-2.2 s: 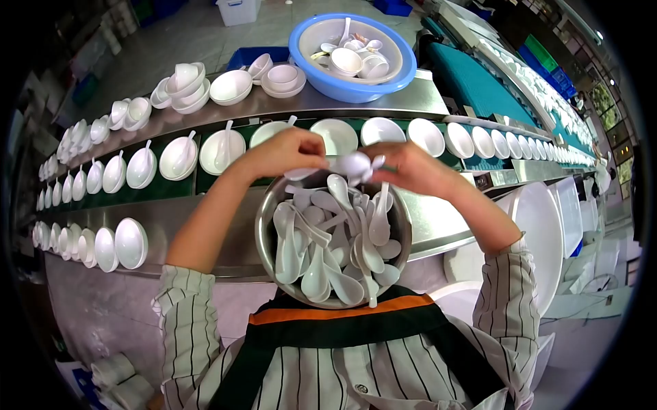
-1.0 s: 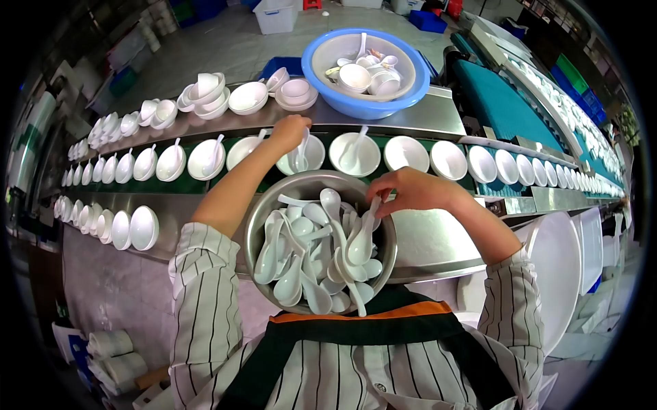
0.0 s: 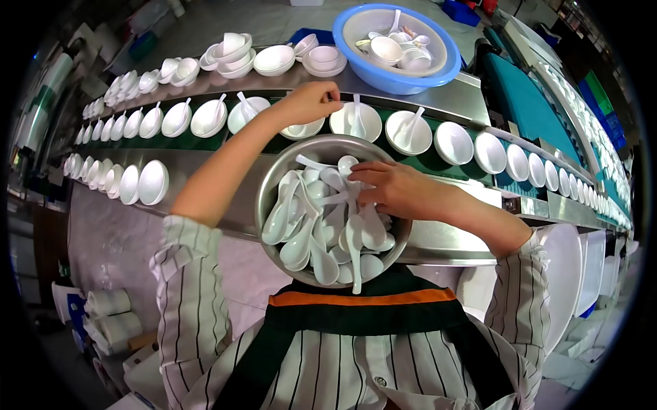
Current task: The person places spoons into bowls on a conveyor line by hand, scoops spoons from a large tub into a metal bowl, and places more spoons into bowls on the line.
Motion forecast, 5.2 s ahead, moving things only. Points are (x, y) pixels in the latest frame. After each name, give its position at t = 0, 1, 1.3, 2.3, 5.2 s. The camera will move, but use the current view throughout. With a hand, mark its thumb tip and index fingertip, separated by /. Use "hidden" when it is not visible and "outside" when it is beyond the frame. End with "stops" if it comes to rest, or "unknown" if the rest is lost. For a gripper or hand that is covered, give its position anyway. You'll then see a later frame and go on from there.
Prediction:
white ceramic spoon: (351, 179) (426, 130) (426, 130) (426, 130) hidden
left hand: (338, 107)/(332, 102) (374, 237)/(390, 217) (409, 205)/(415, 196) (470, 114)/(463, 116) unknown
right hand: (377, 202)/(364, 194) (417, 209)/(402, 206) (458, 199)/(449, 193) (461, 140)/(457, 115) unknown

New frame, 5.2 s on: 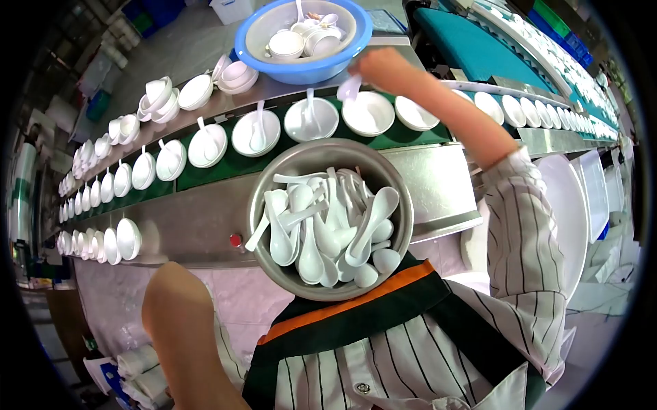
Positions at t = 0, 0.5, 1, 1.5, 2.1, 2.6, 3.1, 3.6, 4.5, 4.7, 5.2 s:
white ceramic spoon: hidden hidden hidden (294, 207) (279, 98) (124, 174) stops
white ceramic spoon: hidden hidden hidden hidden (327, 132) (146, 163) stops
white ceramic spoon: hidden hidden hidden hidden (330, 102) (376, 88) (183, 150) stops
white ceramic spoon: hidden hidden hidden hidden hidden hidden (297, 198) (369, 106) (235, 131) stops
white ceramic spoon: hidden hidden hidden hidden hidden hidden (294, 228) (282, 184) (313, 111) stops
white ceramic spoon: hidden hidden hidden hidden hidden hidden hidden hidden (303, 204) (281, 205) (198, 208)
white ceramic spoon: hidden hidden hidden hidden hidden hidden hidden hidden hidden (311, 228) (280, 178)

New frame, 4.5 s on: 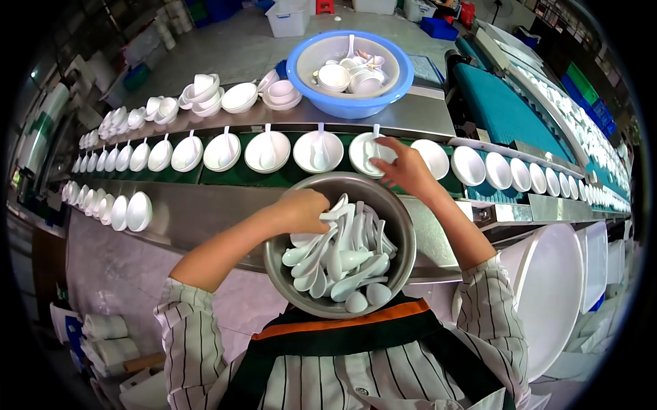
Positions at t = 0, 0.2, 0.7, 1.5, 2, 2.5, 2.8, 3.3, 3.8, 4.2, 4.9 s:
white ceramic spoon: (334, 212) (322, 208) (277, 192) (330, 138) (231, 146) (231, 146) (231, 146) (231, 146) (231, 146) (231, 146) hidden
white ceramic spoon: hidden (341, 228) (339, 186) (376, 147) (196, 148) stops
white ceramic spoon: hidden hidden (339, 196) (388, 126) (219, 149) stops
white ceramic spoon: hidden hidden hidden hidden (332, 231) (286, 142) (278, 143) (305, 61) hidden hidden hidden
white ceramic spoon: hidden hidden hidden hidden hidden (342, 239) (336, 236) (319, 165) (212, 148) stops
white ceramic spoon: hidden hidden hidden hidden hidden hidden hidden (320, 169) (315, 124) (253, 146) (253, 146)
white ceramic spoon: hidden hidden hidden hidden hidden hidden hidden (336, 166) (329, 120) (361, 135) (221, 148)
white ceramic spoon: hidden hidden hidden hidden hidden hidden hidden hidden hidden (333, 230) (363, 150)
white ceramic spoon: hidden hidden hidden hidden hidden hidden hidden hidden hidden (331, 222) (363, 134)
left hand: (324, 228)/(313, 218) (328, 241)/(322, 228) (308, 141)/(321, 165) (339, 129)/(333, 126) (326, 245)/(319, 231) (299, 143)/(291, 149) (285, 144)/(275, 144) (288, 64)/(277, 46) (299, 199)/(291, 192) (335, 245)/(329, 225) (348, 136)/(334, 122)
right hand: (373, 170)/(377, 148) (343, 243)/(329, 207) (359, 205)/(355, 188) (378, 138)/(383, 137) (378, 177)/(379, 155) (365, 237)/(361, 226) (360, 239)/(355, 229) (338, 150)/(341, 147) (328, 116)/(327, 106) (361, 124)/(358, 111) (352, 151)/(352, 146)

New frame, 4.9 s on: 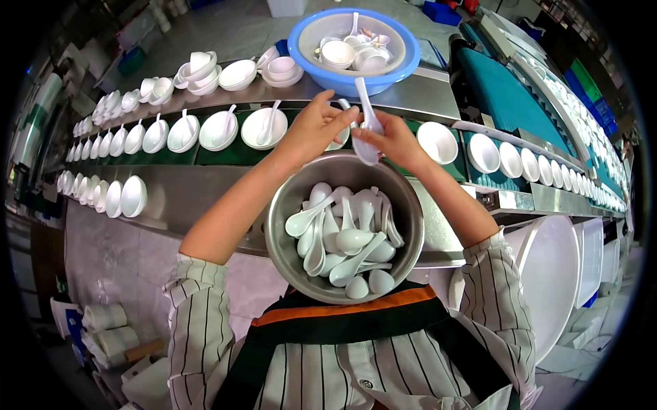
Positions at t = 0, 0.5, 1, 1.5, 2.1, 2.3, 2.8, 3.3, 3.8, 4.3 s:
white ceramic spoon: (366, 128) (245, 123) (245, 123) (245, 123) (245, 123) (245, 123) (245, 123) hidden hidden hidden
white ceramic spoon: (368, 111) (391, 100) (291, 121) (291, 121) (291, 121) (291, 121) (291, 121) (291, 121) (291, 121) hidden
white ceramic spoon: hidden (346, 203) (364, 169) (308, 116) stops
white ceramic spoon: hidden hidden (348, 123) (406, 114) (377, 118) (365, 121) (332, 127) stops
white ceramic spoon: hidden hidden hidden hidden (360, 128) (383, 120) (385, 129) stops
white ceramic spoon: hidden hidden hidden hidden (370, 120) (397, 119) (424, 108) (407, 129) stops
white ceramic spoon: hidden hidden hidden hidden hidden hidden hidden (391, 162) (398, 125) hidden
white ceramic spoon: hidden hidden hidden hidden hidden hidden hidden (375, 152) (365, 161) (371, 129)
white ceramic spoon: hidden hidden hidden hidden hidden hidden hidden (379, 166) (359, 182) (389, 104)
left hand: (352, 113)/(336, 97) (351, 218)/(327, 207) (363, 132)/(353, 131) (359, 215)/(376, 208) (356, 141)/(359, 144) (379, 142)/(376, 140) (379, 234)/(388, 228) (383, 168)/(378, 159) (363, 130)/(357, 136) (378, 84)/(374, 94)
right hand: (356, 130)/(356, 125) (384, 112)/(390, 115) (356, 149)/(345, 134) (403, 118)/(405, 121) (392, 133)/(379, 121) (394, 107)/(382, 106) (415, 105)/(415, 111) (416, 128)/(406, 110) (411, 129)/(406, 123) (369, 116)/(362, 107)

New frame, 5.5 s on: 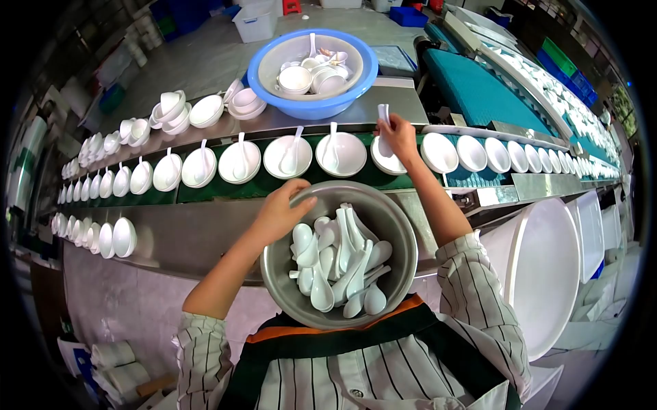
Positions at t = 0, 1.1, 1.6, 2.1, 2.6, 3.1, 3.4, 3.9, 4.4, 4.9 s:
white ceramic spoon: (384, 128) (239, 162) (239, 162) (239, 162) (239, 162) (239, 162) (239, 162) hidden hidden hidden
white ceramic spoon: (387, 121) (289, 156) (289, 156) (289, 156) (289, 156) (289, 156) (289, 156) (289, 156) hidden hidden
white ceramic spoon: hidden (341, 203) (388, 131) (341, 150) stops
white ceramic spoon: hidden (354, 204) (399, 133) (390, 149) stops
white ceramic spoon: hidden (344, 205) (400, 132) (412, 131) (209, 166) stops
white ceramic spoon: hidden (352, 206) (402, 132) (413, 127) (453, 124) (423, 149) stops
white ceramic spoon: hidden (348, 208) (402, 132) (418, 127) (461, 126) (485, 131) (312, 156) stops
white ceramic spoon: hidden hidden hidden hidden hidden hidden (355, 227) (359, 231) (428, 140) (403, 143)
white ceramic spoon: hidden hidden hidden hidden hidden hidden hidden (349, 234) (314, 148) (382, 157)
white ceramic spoon: hidden hidden hidden hidden hidden hidden hidden hidden (317, 183) (370, 195)
left hand: (315, 202)/(308, 186) (318, 205)/(333, 193) (307, 226)/(315, 219) (317, 243)/(336, 221) (331, 253)/(343, 226) (347, 261)/(345, 238) (342, 245)/(346, 233) (343, 243)/(352, 229) (332, 166)/(337, 159) (385, 188)/(386, 181)
right hand: (378, 121)/(382, 126) (344, 227)/(330, 196) (381, 128)/(389, 133) (402, 124)/(402, 134) (431, 122)/(430, 132) (455, 123)/(452, 127) (449, 133)/(463, 124) (370, 231)/(353, 215) (428, 148)/(431, 139) (372, 164)/(364, 159)

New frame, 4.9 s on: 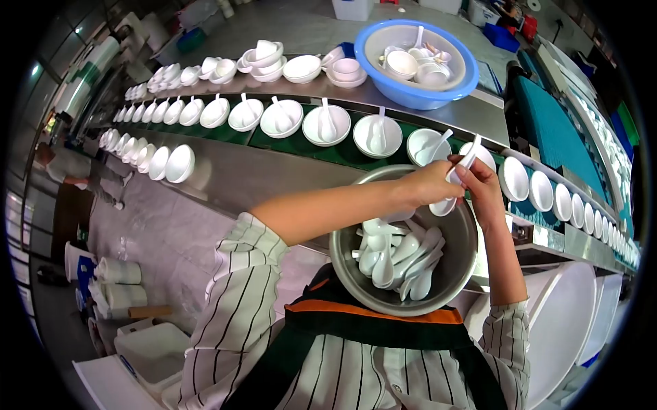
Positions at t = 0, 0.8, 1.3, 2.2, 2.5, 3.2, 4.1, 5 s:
white ceramic spoon: (486, 158) (434, 145) (434, 145) (434, 145) (434, 145) (434, 145) hidden hidden
white ceramic spoon: (448, 197) (501, 152) (493, 167) (493, 167) (493, 167) (493, 167) hidden hidden
white ceramic spoon: hidden (394, 231) (403, 223) (447, 178) (467, 146) (420, 149) hidden hidden
white ceramic spoon: hidden hidden hidden (444, 181) (460, 140) (467, 162) (356, 134) (356, 134)
white ceramic spoon: hidden hidden hidden hidden hidden hidden (418, 189) (387, 144)
white ceramic spoon: hidden hidden hidden hidden hidden hidden (417, 205) (430, 150)
white ceramic spoon: hidden hidden hidden hidden hidden hidden (394, 256) (403, 227)
left hand: (464, 194)/(466, 188) (371, 245)/(397, 239) (402, 240)/(408, 228) (441, 193)/(448, 177) (460, 181)/(465, 173) (378, 243)/(388, 242) (378, 251)/(378, 244) (394, 221)/(395, 215)
right hand: (459, 167)/(452, 160) (498, 147)/(499, 151) (498, 150)/(500, 141) (495, 148)/(502, 140) (475, 142)/(466, 145) (471, 155)/(475, 149) (425, 187)/(420, 182) (431, 147)/(429, 139)

